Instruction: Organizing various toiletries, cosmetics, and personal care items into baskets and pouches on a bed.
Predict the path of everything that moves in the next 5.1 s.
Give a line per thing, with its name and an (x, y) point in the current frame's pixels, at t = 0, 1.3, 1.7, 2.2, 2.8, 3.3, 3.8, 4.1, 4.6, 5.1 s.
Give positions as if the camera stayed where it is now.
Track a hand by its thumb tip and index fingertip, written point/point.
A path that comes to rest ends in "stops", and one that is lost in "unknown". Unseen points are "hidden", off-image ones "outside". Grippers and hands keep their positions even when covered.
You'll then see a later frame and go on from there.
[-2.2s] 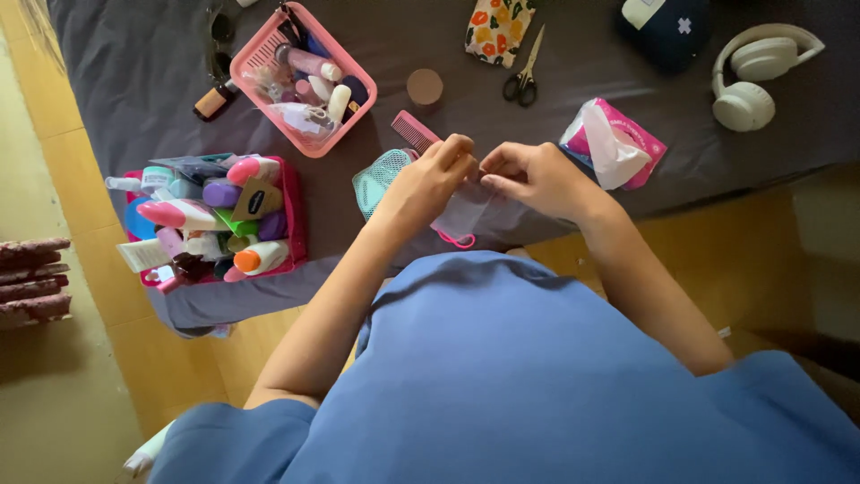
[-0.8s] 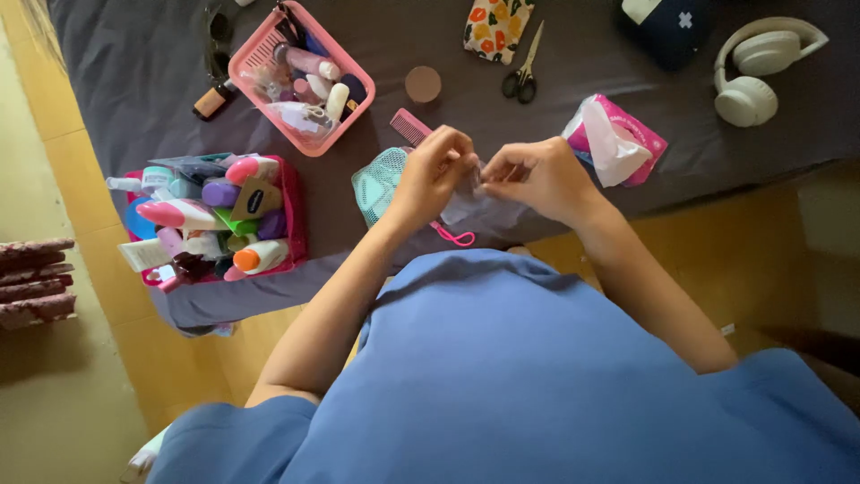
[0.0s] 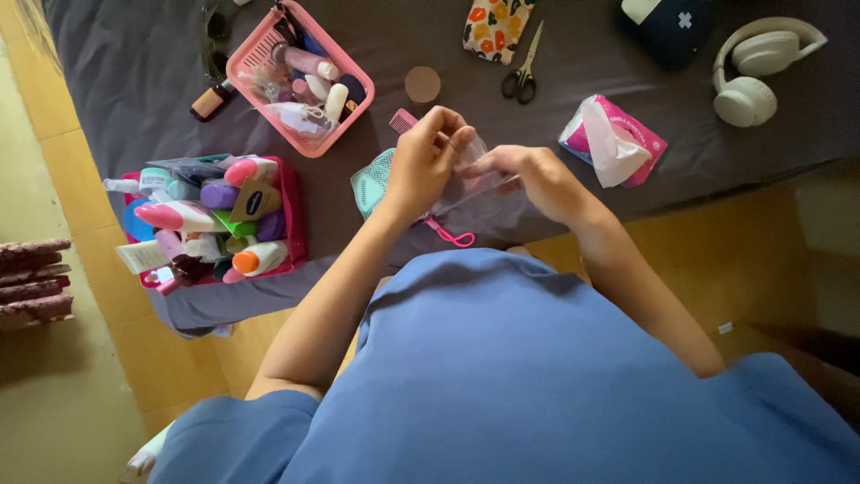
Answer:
small clear plastic bag: (473, 177) (506, 198) (547, 133) (547, 133) (547, 133) (547, 133) (547, 133) (552, 131) (558, 129) (475, 153)
teal mesh pouch with pink zipper: (376, 184) (376, 184) (418, 185) (403, 186) (390, 191) (406, 207) (410, 210) (422, 203) (414, 181) (421, 182)
small white makeup sponge case: hidden hidden hidden hidden hidden hidden hidden (508, 138) (572, 76) (572, 76)
left hand: (473, 132)/(465, 133) (492, 195)/(488, 199) (393, 187)/(384, 198) (441, 193)/(422, 186) (408, 206)/(400, 210) (391, 224)/(392, 222) (394, 229)/(395, 228) (393, 221)/(394, 222) (444, 171)/(428, 171) (415, 184)/(415, 190)
right hand: (497, 159)/(477, 171) (481, 150)/(499, 169) (460, 169)/(454, 164) (442, 166)/(437, 162) (420, 204)/(417, 197) (422, 203)/(420, 193) (426, 198)/(431, 197) (517, 125)/(516, 134) (545, 132)/(577, 122) (485, 147)/(489, 136)

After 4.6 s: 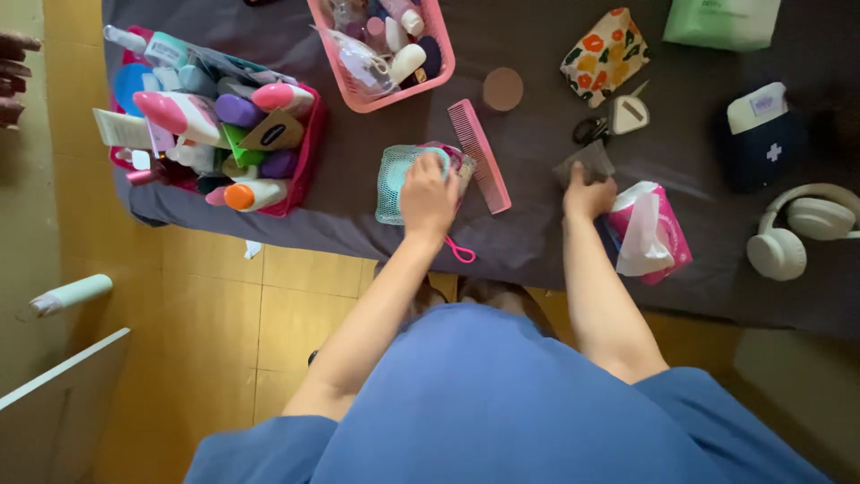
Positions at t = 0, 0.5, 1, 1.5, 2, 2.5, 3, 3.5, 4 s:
small clear plastic bag: (585, 165) (495, 166) (470, 177) (445, 189) hidden hidden hidden hidden hidden
teal mesh pouch with pink zipper: (419, 183) (425, 182) (416, 182) (418, 184) (392, 194) (379, 192) stops
left hand: (455, 172)/(438, 163) (418, 170)/(415, 173) (426, 170)/(418, 171) (423, 168)/(416, 171) (398, 166)/(401, 148) (390, 158)/(385, 155) (385, 157)/(391, 149) (372, 173)/(362, 144) (400, 243)/(359, 197)
right hand: (570, 162)/(605, 166) (507, 164)/(516, 152) (422, 177)/(416, 165) (460, 158)/(454, 170) (405, 193)/(413, 198) (408, 183)/(415, 182) (376, 200)/(389, 156) (392, 180)/(404, 144) (382, 208)/(376, 194)

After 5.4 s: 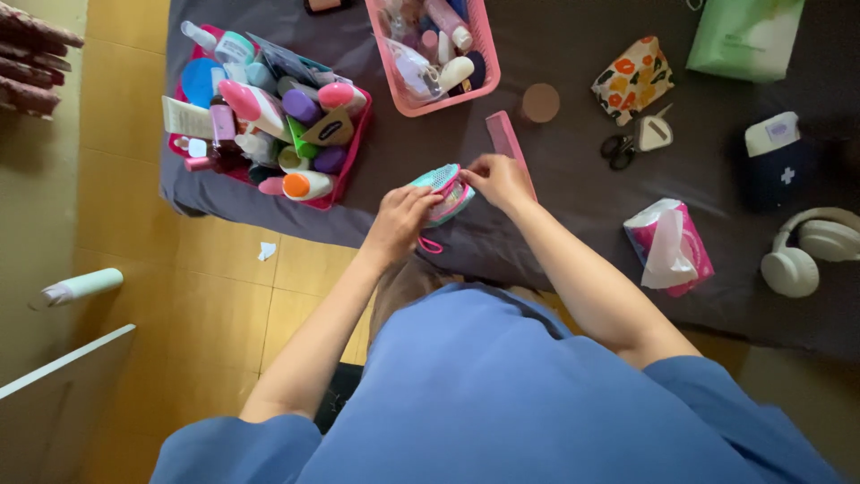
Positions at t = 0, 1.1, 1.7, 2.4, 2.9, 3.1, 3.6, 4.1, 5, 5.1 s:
teal mesh pouch with pink zipper: (442, 192) (432, 184) (432, 183) (442, 195) (438, 185) (437, 186) (438, 198) (438, 201) (431, 212) (430, 208)
left hand: (426, 215)/(438, 196) (396, 218)/(397, 215) (390, 213)/(397, 213) (402, 222)/(400, 214) (387, 233)/(385, 209) (406, 224)/(397, 204) (410, 230)/(407, 217) (409, 231)/(408, 229) (398, 240)/(397, 231) (397, 238)/(394, 227)
right hand: (461, 179)/(471, 175) (411, 221)/(390, 193) (414, 216)/(405, 202) (399, 246)/(397, 220) (403, 219)/(395, 212) (406, 224)/(398, 215) (430, 227)/(422, 220) (444, 219)/(440, 213) (467, 191)/(467, 179) (466, 191)/(466, 186)

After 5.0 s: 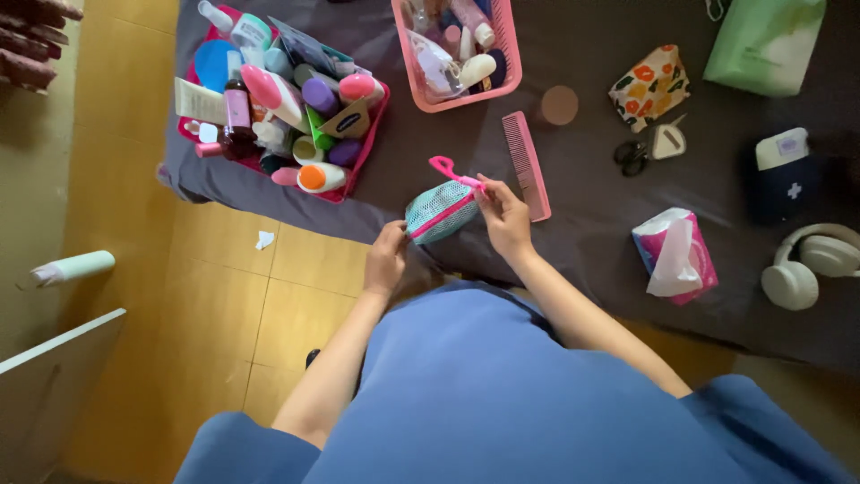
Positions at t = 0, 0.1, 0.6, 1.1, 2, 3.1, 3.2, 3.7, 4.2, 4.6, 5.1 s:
teal mesh pouch with pink zipper: (442, 211) (441, 208) (454, 193) (449, 187) (601, 170) (755, 190) stops
light pink plastic basket: (456, 43) (456, 43) (456, 43) (456, 43) (456, 43) (486, 124) (486, 129) (481, 104) stops
clear zip bag with white charger: (435, 66) (435, 66) (435, 66) (435, 66) (435, 66) (435, 66) (435, 66) (533, 148) (594, 190) (622, 178) (622, 178)
small white lotion bottle: (477, 70) (477, 70) (477, 70) (477, 70) (477, 70) (477, 70) (477, 70) (477, 70) (477, 70) (512, 111) (509, 148)
left hand: (405, 239)/(405, 230) (405, 236)/(402, 226) (460, 232)/(427, 187) (438, 218)/(436, 196) (550, 190)/(567, 175) (523, 189)/(501, 189) (531, 186)/(510, 182) (482, 200)/(474, 196) (515, 214)/(513, 204) (463, 189)/(463, 182) (475, 170)/(477, 160)
right hand: (478, 191)/(478, 179) (477, 191)/(476, 186) (455, 200)/(456, 187) (447, 191)/(453, 190) (647, 175)/(626, 167) (593, 159)/(614, 135) (568, 160)/(585, 134) (564, 129)/(562, 131) (632, 172)/(635, 173) (509, 110)/(515, 93) (504, 158)/(516, 140)

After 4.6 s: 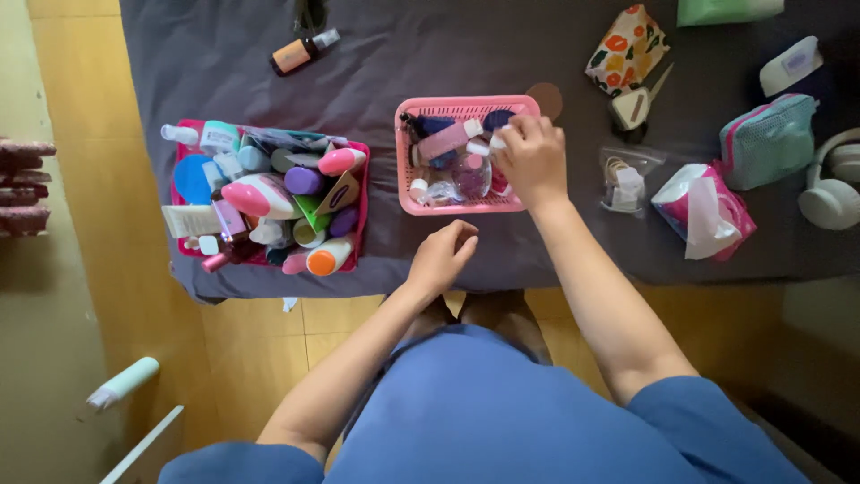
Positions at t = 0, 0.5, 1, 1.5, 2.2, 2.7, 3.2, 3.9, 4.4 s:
small white makeup sponge case: (630, 108) (630, 108) (630, 108) (630, 108) (555, 135) (548, 142) hidden hidden (512, 157)
small white lotion bottle: (501, 148) (507, 188) (500, 189) stops
pink bottle with white cap: (447, 138) (447, 138) (447, 138) (447, 138) (447, 138) (447, 138) (447, 138) (452, 137) (490, 113)
left hand: (475, 239)/(472, 230) (482, 220)/(482, 209) (509, 208)/(513, 176) (508, 188)/(505, 156) (503, 130)/(497, 130) (491, 136)/(493, 136) (427, 179)/(414, 166) (412, 183)/(398, 167) (412, 180)/(397, 173)
right hand: (500, 150)/(501, 135) (507, 199)/(514, 179) (521, 146)/(521, 126) (549, 136)/(557, 128) (564, 119)/(575, 105) (564, 134)/(575, 121) (492, 134)/(504, 111) (471, 121)/(476, 111) (493, 111)/(502, 90)

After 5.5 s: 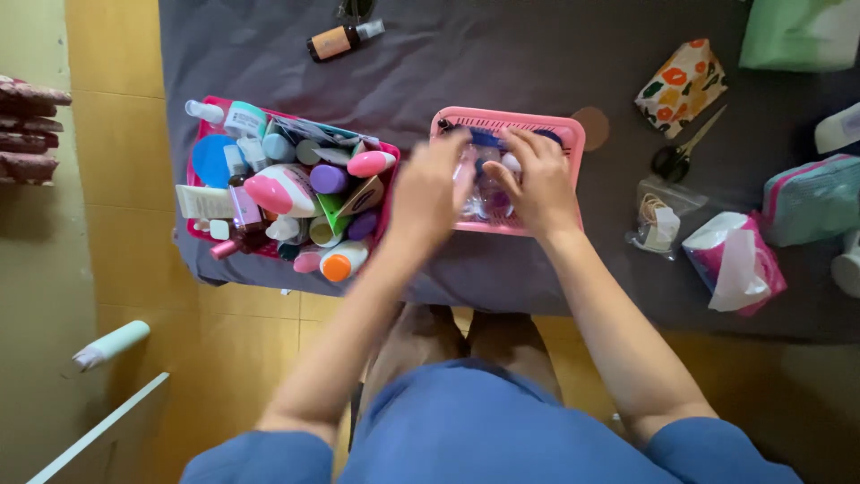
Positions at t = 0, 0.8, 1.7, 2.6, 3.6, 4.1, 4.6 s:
pink bottle with white cap: (464, 176) (429, 211) stops
small amber spray bottle with peach label: (340, 40) (406, 42) (418, 274) stops
amber spray bottle with pink label: (246, 206) (246, 206) (246, 206) (189, 201) (578, 290) (538, 273) (576, 326)
amber spray bottle with orange label: hidden hidden hidden hidden (34, 262) outside outside
left hand: (473, 171)/(462, 139) (401, 91)/(400, 70) (407, 318)/(402, 298) (209, 240)/(179, 202) outside/(3, 230) outside outside
right hand: (486, 167)/(502, 132) (563, 170)/(563, 145) (492, 225)/(478, 210) (413, 246)/(415, 219) (641, 280)/(594, 255) (577, 272)/(562, 240) (691, 325)/(616, 291)

